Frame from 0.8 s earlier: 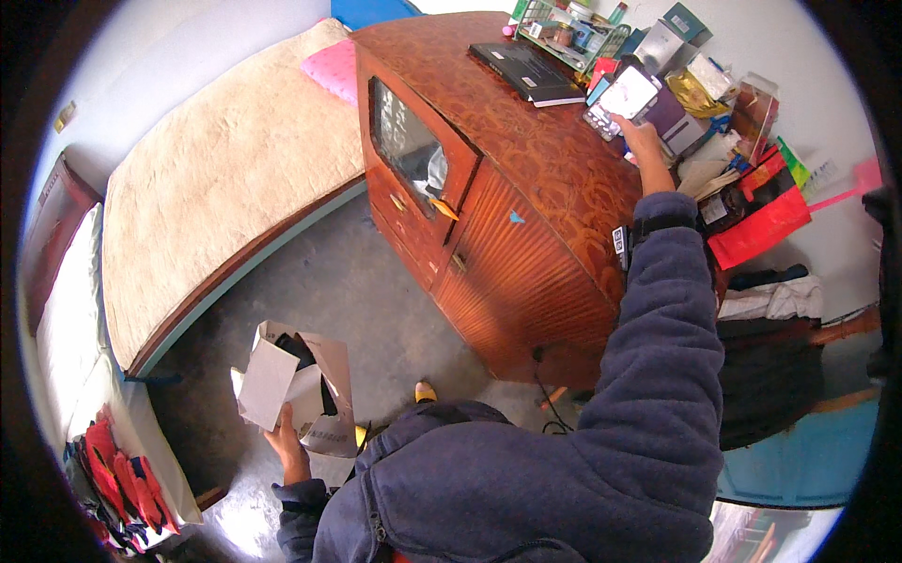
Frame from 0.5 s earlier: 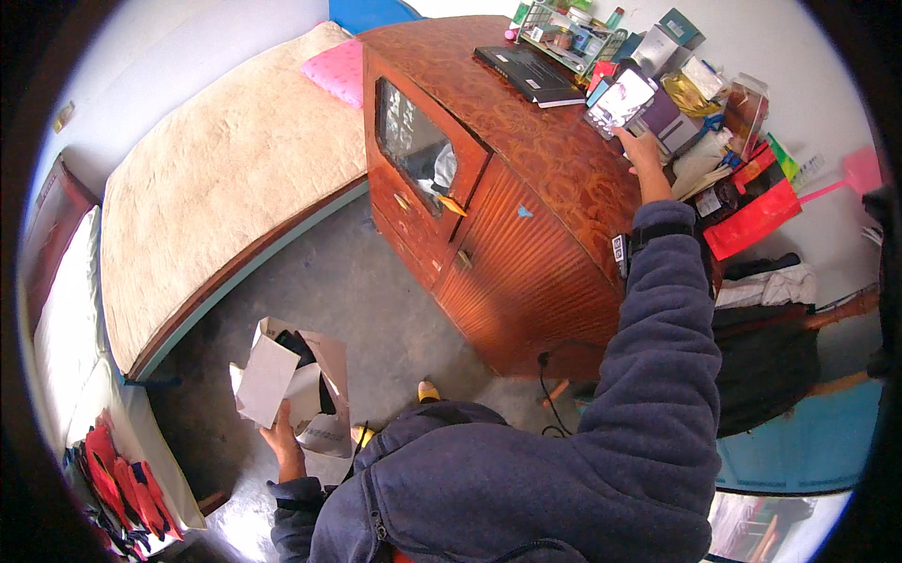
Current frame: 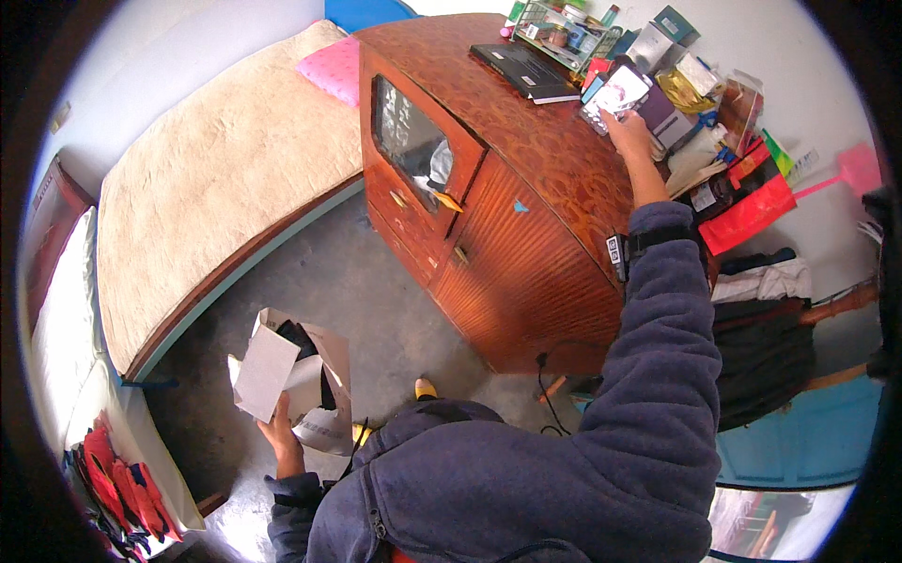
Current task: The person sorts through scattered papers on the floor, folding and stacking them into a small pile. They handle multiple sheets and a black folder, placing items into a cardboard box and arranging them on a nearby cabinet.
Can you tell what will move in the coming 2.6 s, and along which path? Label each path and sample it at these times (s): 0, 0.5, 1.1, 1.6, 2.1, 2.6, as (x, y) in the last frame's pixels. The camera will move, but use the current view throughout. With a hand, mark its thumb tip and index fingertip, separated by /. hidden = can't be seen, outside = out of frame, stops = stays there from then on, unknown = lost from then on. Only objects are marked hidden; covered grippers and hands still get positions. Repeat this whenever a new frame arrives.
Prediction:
brown paper bag with white papers: (297, 377) (311, 355) (306, 373) (291, 387) (309, 388) (313, 391)
left hand: (284, 396)/(274, 391) (291, 376)/(287, 362) (300, 391)/(287, 378) (293, 400)/(282, 398) (306, 410)/(308, 409) (297, 409)/(281, 393)
right hand: (600, 114)/(619, 121) (405, 283)/(382, 245) (335, 352)/(329, 341) (317, 382)/(314, 367) (332, 374)/(338, 352) (356, 396)/(338, 372)

